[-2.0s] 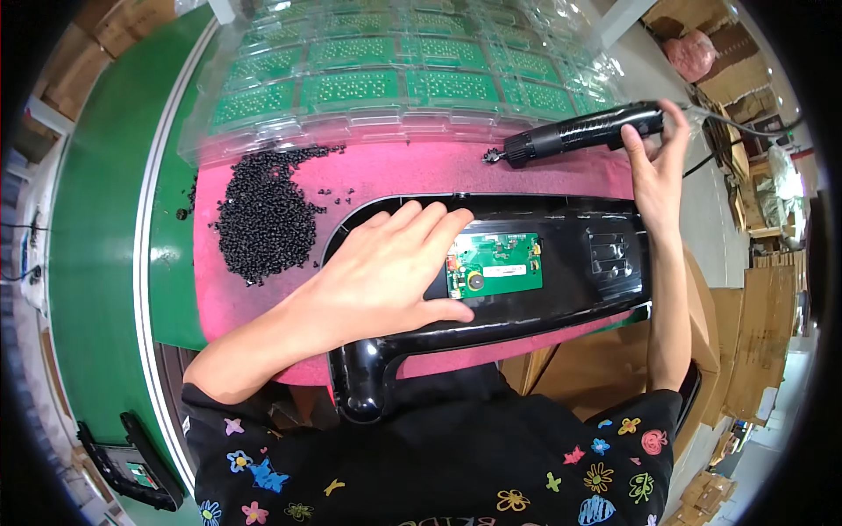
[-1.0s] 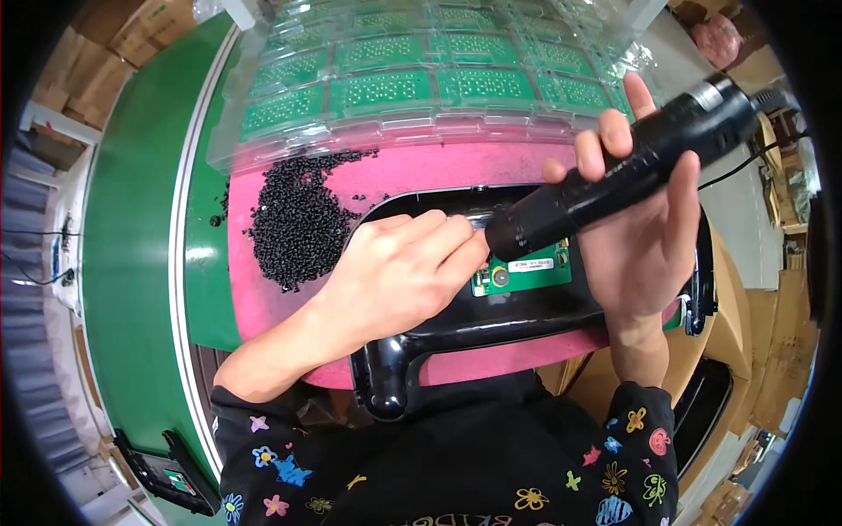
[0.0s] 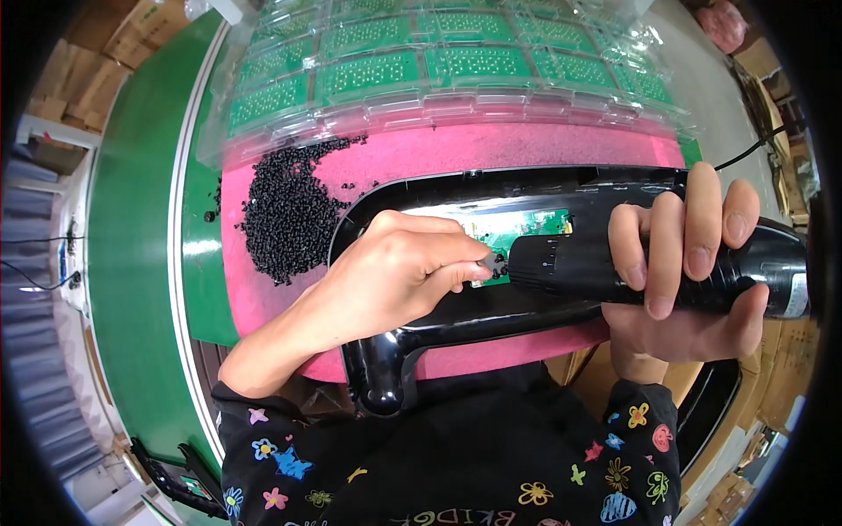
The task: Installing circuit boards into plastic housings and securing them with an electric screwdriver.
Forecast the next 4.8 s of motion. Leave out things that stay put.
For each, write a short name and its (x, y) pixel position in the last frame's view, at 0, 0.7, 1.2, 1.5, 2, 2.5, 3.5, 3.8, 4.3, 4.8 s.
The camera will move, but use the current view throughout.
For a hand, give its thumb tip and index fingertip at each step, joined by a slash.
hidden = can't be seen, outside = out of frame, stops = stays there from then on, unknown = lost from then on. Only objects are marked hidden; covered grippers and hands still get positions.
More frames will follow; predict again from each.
black electric screwdriver: (651, 267) (699, 234) (696, 212) (697, 214) (690, 205) (702, 187) (698, 241) (660, 264) (651, 255) (622, 218)
left hand: (476, 273)/(479, 261) (463, 252)/(468, 244) (478, 282)/(474, 266) (471, 279)/(469, 269) (466, 278)/(465, 262) (471, 277)/(465, 266) (480, 270)/(475, 256) (483, 270)/(483, 255) (474, 220)/(465, 216) (465, 215)/(449, 213)
right hand: (761, 311)/(740, 232) (776, 288)/(754, 200) (717, 218)/(683, 158) (715, 226)/(682, 160) (673, 223)/(629, 143) (670, 218)/(624, 145) (745, 288)/(718, 208) (741, 328)/(741, 235) (686, 311)/(692, 222) (550, 265)/(570, 173)

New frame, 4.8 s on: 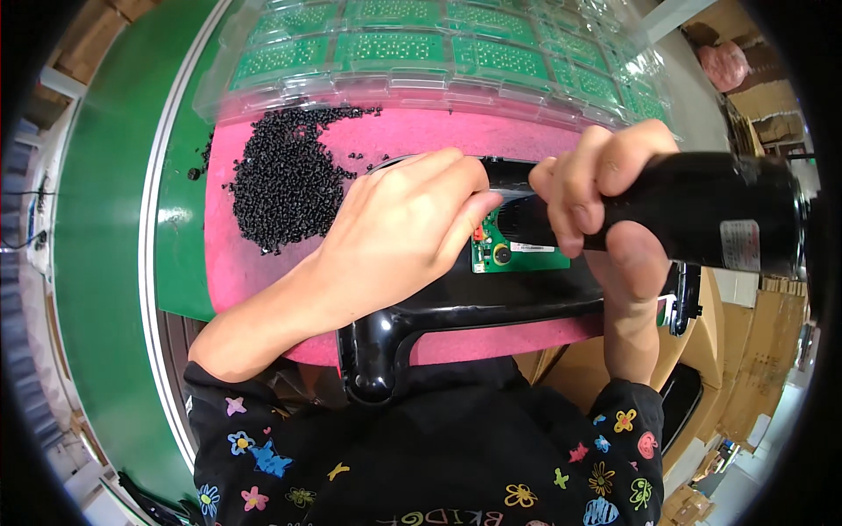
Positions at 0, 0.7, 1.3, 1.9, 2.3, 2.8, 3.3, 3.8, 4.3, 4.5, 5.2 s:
black electric screwdriver: (655, 214) (655, 212) (663, 260) (643, 283) (642, 270) (668, 280) (689, 266) (696, 248) (698, 248) (698, 250) (624, 137)
black plastic housing: (521, 255) (521, 255) (521, 255) (521, 255) (521, 255) (521, 255) (521, 255) (521, 255) (521, 255) (521, 255) (522, 280)
green circuit board: (518, 254) (518, 254) (518, 254) (518, 254) (518, 254) (518, 254) (518, 254) (518, 254) (518, 254) (518, 254) (519, 271)
left hand: (481, 200)/(465, 196) (473, 238)/(465, 223) (490, 236)/(479, 222) (490, 224)/(477, 213) (483, 239)/(481, 223) (486, 270)/(485, 250) (470, 273)/(497, 231) (464, 267)/(484, 235) (467, 242)/(486, 222) (441, 180)/(463, 149) (435, 221)/(427, 204)
right hand: (589, 249)/(614, 169) (672, 232)/(642, 165) (688, 331)/(685, 233) (556, 360)/(580, 274) (555, 368)/(567, 269) (722, 348)/(715, 263) (786, 333)/(780, 243) (765, 279)/(728, 209) (739, 334)/(712, 226) (746, 336)/(717, 233) (786, 307)/(762, 309)

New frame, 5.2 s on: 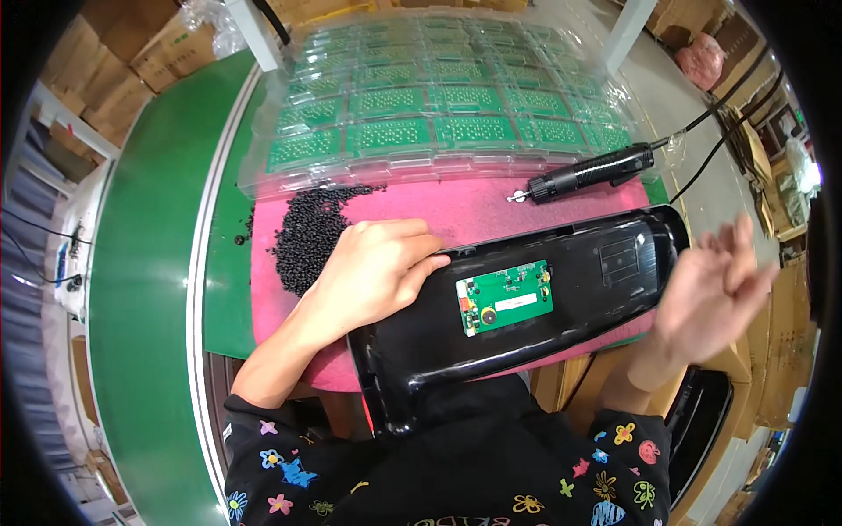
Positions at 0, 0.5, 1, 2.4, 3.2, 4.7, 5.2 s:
black plastic housing: (510, 305) (131, 268) (120, 337) hidden hidden hidden hidden
green circuit board: (505, 297) (135, 279) (122, 345) hidden hidden hidden hidden
clear plastic tray: (447, 105) (447, 105) (428, 96) hidden hidden outside outside
black plastic housing: hidden hidden hidden (644, 457) (644, 457) (647, 428) (658, 435)
left hand: (435, 267)/(428, 255) (154, 362)/(147, 338) (131, 366)/(136, 352) (438, 375)/(425, 355) (575, 376)/(568, 380) (518, 391)/(522, 395) (509, 399)/(513, 401)
right hand: (762, 262)/(734, 273) (657, 225)/(649, 261) (538, 162)/(536, 137) unknown

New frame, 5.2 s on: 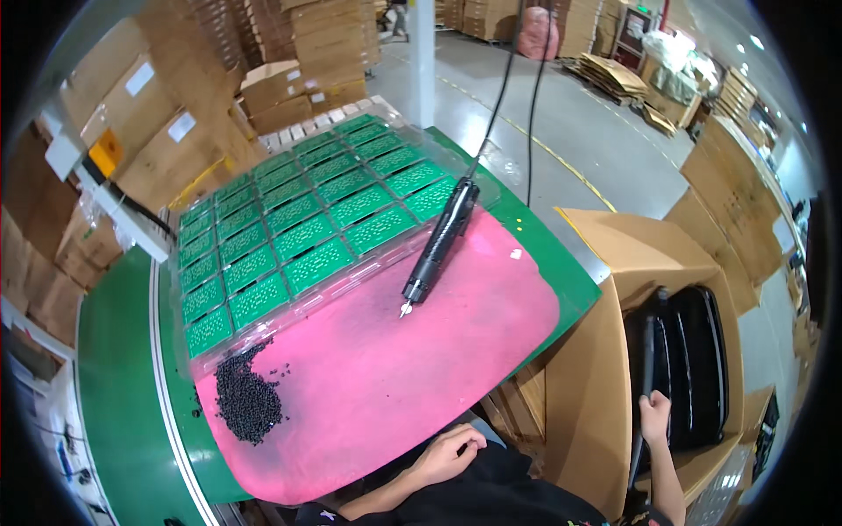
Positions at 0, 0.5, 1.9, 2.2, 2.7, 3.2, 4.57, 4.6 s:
black plastic housing: (647, 388) (518, 357) (417, 375) stops
green circuit board: (382, 227) (382, 227) (338, 301) (353, 333) (408, 422) (390, 371) (379, 369) (379, 369)
left hand: (477, 444)/(482, 443) (386, 505)/(389, 508) (328, 363)/(306, 321) (338, 383)/(319, 328) (362, 451)/(361, 403) (360, 412)/(347, 364) (345, 400)/(328, 360) (330, 390)/(313, 358)
right hand: (642, 399)/(647, 410) (586, 386)/(593, 383) (369, 281)/(352, 277) (377, 340)/(344, 312) (449, 383)/(433, 380) (438, 375)/(414, 334) (436, 350)/(415, 294) (442, 321)/(428, 264)

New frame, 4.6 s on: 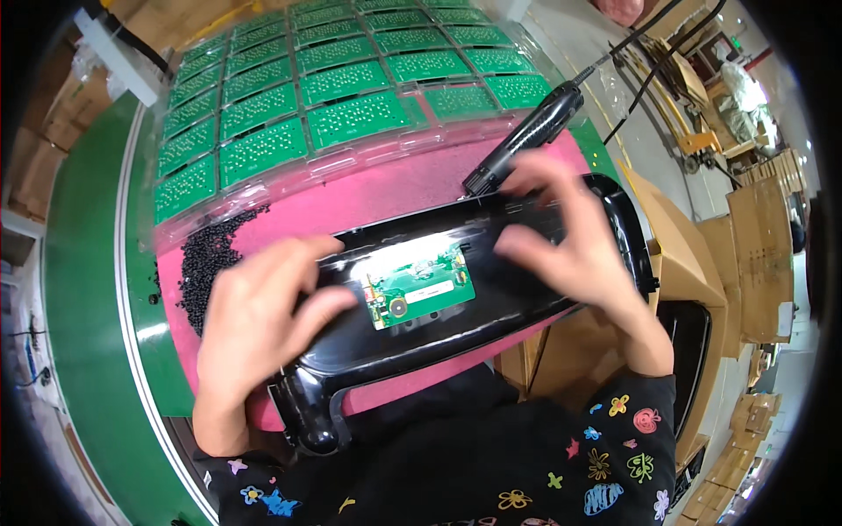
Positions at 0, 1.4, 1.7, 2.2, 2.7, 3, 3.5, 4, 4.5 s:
black electric screwdriver: (525, 139) (516, 291) (505, 344) (501, 348) (498, 359) (533, 305) (555, 231) (525, 211) (531, 270)
left hand: (338, 299)/(324, 247) (376, 296)/(385, 276) (377, 302)/(386, 284) (373, 295)/(372, 293) (382, 308)/(370, 290) (389, 317)/(369, 275) (381, 331)/(370, 259) (376, 328)/(370, 267) (377, 321)/(372, 262)
right hand: (510, 239)/(520, 161) (691, 216)/(625, 163) (716, 360)/(698, 267) (711, 394)/(709, 290) (698, 410)/(682, 295) (663, 324)/(611, 217) (572, 208)/(538, 168) (528, 199)/(502, 165) (578, 249)/(540, 190)

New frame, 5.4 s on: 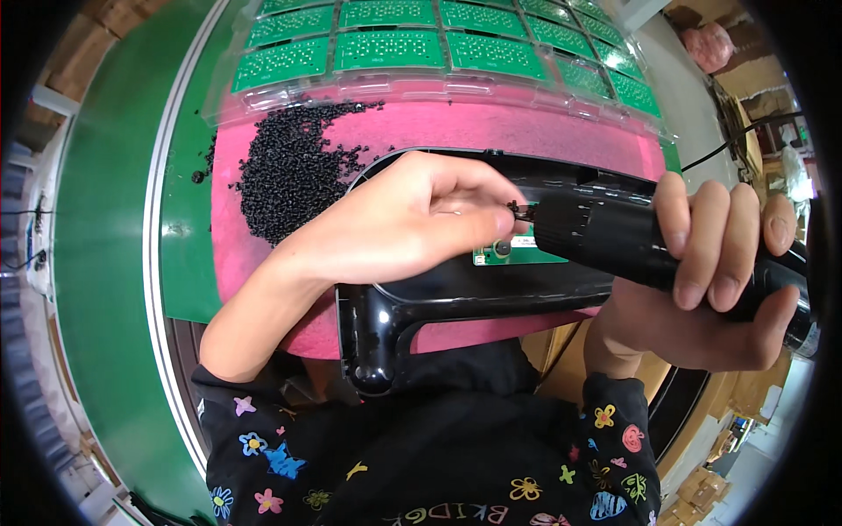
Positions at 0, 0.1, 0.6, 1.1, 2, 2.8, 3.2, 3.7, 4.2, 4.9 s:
black electric screwdriver: (671, 256) (677, 255) (687, 269) (678, 269) (640, 186) (667, 251) (670, 260) (650, 248) (650, 268) (685, 294)
left hand: (511, 216)/(522, 204) (506, 244)/(519, 221) (485, 207)/(492, 200) (487, 227)/(496, 213) (472, 192)/(443, 193) (496, 252)/(489, 224) (485, 241)/(491, 228) (486, 192)/(481, 180) (486, 206)/(486, 191) (498, 250)/(497, 233)
right hand: (787, 313)/(777, 240) (789, 313)/(781, 245) (786, 346)/(789, 276) (779, 354)/(782, 270) (589, 171)/(580, 133) (772, 296)/(750, 219) (750, 311)/(731, 217) (672, 277)/(640, 198) (595, 314)/(581, 221) (765, 373)/(763, 284)

